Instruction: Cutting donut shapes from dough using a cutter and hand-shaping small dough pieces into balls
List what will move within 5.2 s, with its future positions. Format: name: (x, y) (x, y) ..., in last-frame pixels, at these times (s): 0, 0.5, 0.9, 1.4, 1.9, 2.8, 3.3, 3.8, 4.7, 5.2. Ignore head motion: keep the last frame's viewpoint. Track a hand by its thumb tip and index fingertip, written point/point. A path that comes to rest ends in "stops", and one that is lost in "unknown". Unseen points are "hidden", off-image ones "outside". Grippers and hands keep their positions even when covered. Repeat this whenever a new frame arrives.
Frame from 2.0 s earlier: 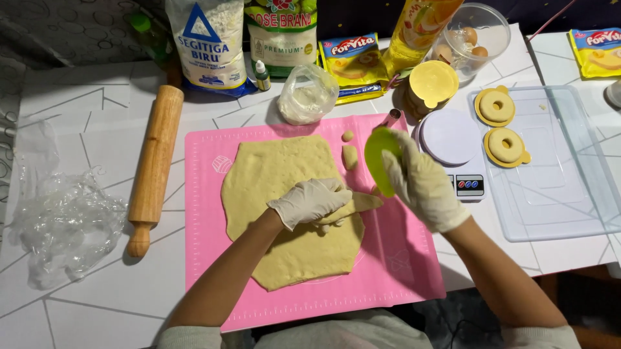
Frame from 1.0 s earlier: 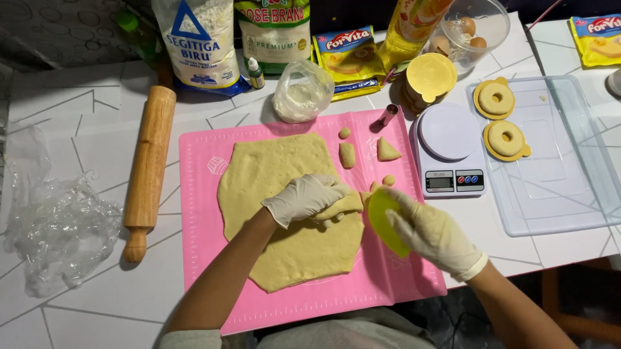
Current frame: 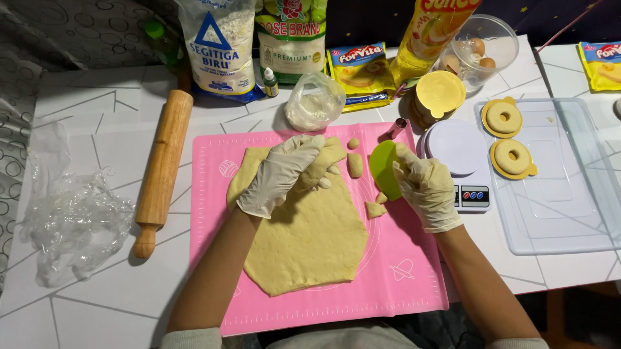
green plastic dough scraper: (386, 169) (389, 171) (387, 170) (387, 171) (397, 175) (397, 175) (397, 175) (397, 175) (390, 173) (389, 209)
long strip of dough: (323, 162) (322, 162) (328, 167) (347, 181) (413, 166) (465, 139) (463, 139) (459, 142) (336, 171) (327, 165)
left hand: (323, 137)/(322, 143) (327, 137)/(326, 143) (335, 144)/(334, 146) (357, 169)/(358, 168) (348, 166)/(356, 162) (338, 162)/(353, 156) (339, 163)/(353, 157) (340, 162)/(352, 158) (335, 151)/(344, 158) (325, 144)/(335, 148)
right hand: (398, 166)/(399, 145) (402, 168)/(401, 149) (399, 167)/(400, 164) (397, 175)/(397, 165) (404, 169)/(414, 159) (523, 115)/(525, 131) (494, 125)/(495, 131) (479, 129)/(483, 122) (393, 179)/(409, 170) (400, 216)/(396, 208)

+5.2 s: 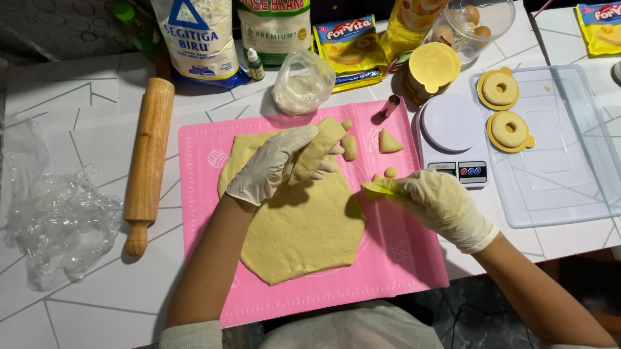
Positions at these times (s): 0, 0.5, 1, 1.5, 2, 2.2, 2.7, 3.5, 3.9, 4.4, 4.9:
green plastic dough scraper: (384, 191) (385, 145) (375, 194) (429, 151) (417, 169) (396, 178) (357, 176) (408, 193) (411, 207) stops
long strip of dough: (317, 149) (317, 148) (323, 154) (365, 189) (365, 185) (363, 189) (349, 188) (355, 192) (354, 170) (430, 142) (455, 123)
small rounded dough scrap: (377, 178) (376, 168) (374, 158) stops
left hand: (314, 127)/(325, 131) (315, 125)/(324, 128) (340, 138)/(350, 157) (366, 187)/(367, 187) (369, 202)/(353, 180) (367, 206)/(353, 182) (356, 207)/(344, 188) (354, 199)/(346, 189) (360, 180)/(351, 161) (358, 152)/(353, 153) (305, 130)/(286, 158)
right hand: (395, 197)/(391, 189) (382, 152)/(383, 145) (363, 207)/(384, 210) (429, 152)/(437, 144) (427, 163)/(432, 130) (410, 181)/(415, 142) (360, 183)/(355, 143) (400, 197)/(390, 166) (415, 179)/(425, 167) (421, 154)/(432, 154) (520, 96)/(518, 131)

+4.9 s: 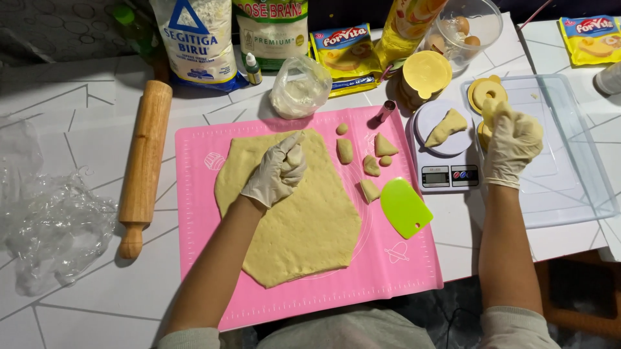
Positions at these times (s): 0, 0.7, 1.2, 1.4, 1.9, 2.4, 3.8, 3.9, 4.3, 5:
small rounded dough scrap: (369, 161) (369, 161) (369, 161) (369, 161) hidden hidden (468, 157) (467, 157) (453, 140) (453, 140)
left hand: (301, 133)/(282, 161) (298, 132)/(278, 160) (302, 137)/(289, 160) (303, 138)/(292, 161) (302, 138)/(294, 164) (301, 136)/(297, 163) (302, 136)/(297, 162) (302, 137)/(297, 161) (303, 138)/(298, 163) (300, 135)/(283, 159)
right hand: (507, 102)/(506, 135) (553, 119)/(525, 134) (418, 155)/(422, 161) (390, 166)/(387, 155) (373, 166)/(353, 154) (373, 163)/(365, 157) (464, 153)/(483, 168) (467, 157)/(472, 159) (502, 121)/(489, 123) (545, 142)/(526, 149)

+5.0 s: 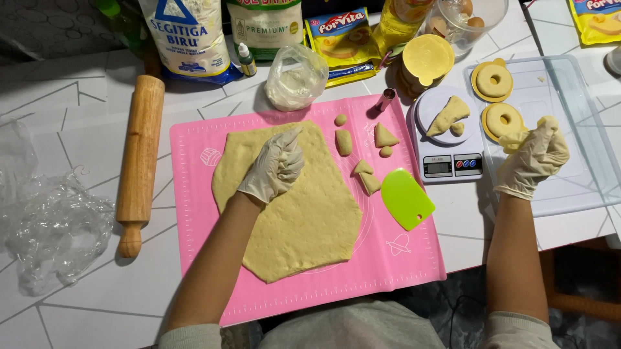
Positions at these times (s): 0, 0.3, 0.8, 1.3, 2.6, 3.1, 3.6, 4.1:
small rounded dough scrap: (457, 128) (457, 128) (457, 128) (457, 128) (375, 154) stops
left hand: (297, 128)/(280, 153) (296, 131)/(291, 156) (297, 132)/(292, 156) (299, 132)/(292, 156) (298, 133)/(304, 154) stops
right hand: (553, 128)/(533, 136) (552, 120)/(520, 128) (536, 116)/(523, 130) (457, 125)/(467, 130) (388, 219)/(408, 162) (378, 227)/(408, 161) (407, 221)/(410, 171) (396, 215)/(405, 172)

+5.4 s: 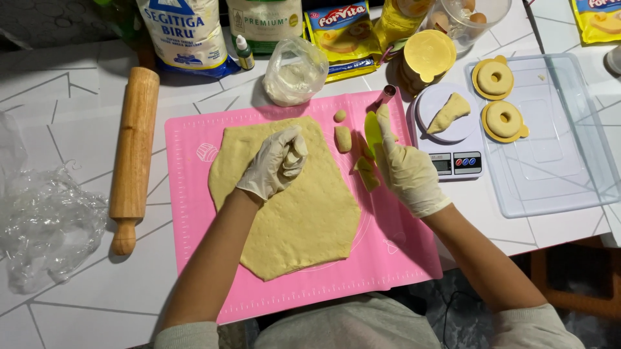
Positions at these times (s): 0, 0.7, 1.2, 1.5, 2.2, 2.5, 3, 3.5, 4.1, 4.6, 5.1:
green plastic dough scraper: (374, 139) (395, 140) (405, 189) stops
long strip of dough: (449, 112) (449, 112) (449, 112) (449, 112) (449, 112) (449, 112) (449, 112) (449, 112) (449, 113) (450, 111) (416, 108)
tiny dough sliver: hidden (362, 143) (362, 143) (364, 143) (468, 116) (454, 127) (454, 127) (454, 127) (457, 126) (457, 122) hidden
left hand: (299, 129)/(305, 148) (298, 128)/(304, 148) (298, 128)/(305, 149) (299, 128)/(305, 148) (319, 143)/(319, 123) (305, 144)/(315, 132) (299, 139)/(312, 122) (301, 143)/(313, 131) (300, 148)/(313, 134) (302, 147)/(319, 131) (323, 134)/(313, 97)
right hand: (382, 159)/(382, 122) (408, 138)/(405, 114) (429, 179)/(435, 160) (365, 155)/(374, 150) (477, 112)/(471, 115) (497, 118)/(486, 126) (530, 109)/(520, 130) (526, 109)/(520, 129) (441, 132)/(447, 127) (463, 101)/(465, 115) (424, 118)/(417, 97)

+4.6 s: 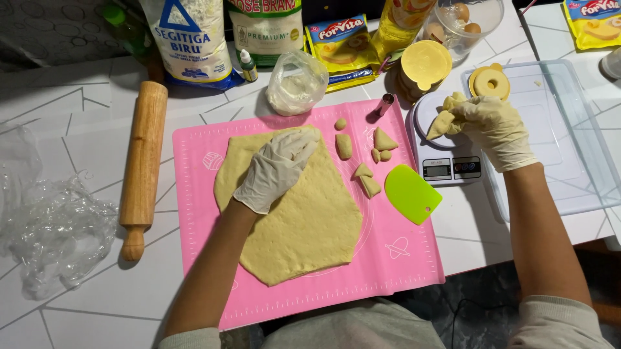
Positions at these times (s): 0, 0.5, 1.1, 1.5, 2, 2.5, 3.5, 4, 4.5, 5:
long strip of dough: (445, 118) (409, 115) (289, 123) (266, 119) (257, 122) (281, 131) (249, 122) (246, 123) (266, 136) (283, 120)
left hand: (302, 155)/(318, 140) (320, 142)/(311, 107) (264, 121)/(278, 111) (254, 112)/(258, 102) (241, 113)/(250, 101) (277, 111)/(283, 114) (219, 102)/(251, 90) (223, 103)/(250, 91) (240, 112)/(267, 110) (264, 106)/(275, 123)
right hand: (457, 108)/(460, 122) (416, 125)/(408, 105) (280, 80)/(284, 103) (351, 47)/(310, 54) (334, 48)/(327, 76) (287, 136)/(258, 96) (315, 100)/(319, 58) (304, 63)/(298, 77) (287, 100)/(286, 112) (308, 110)/(300, 119)

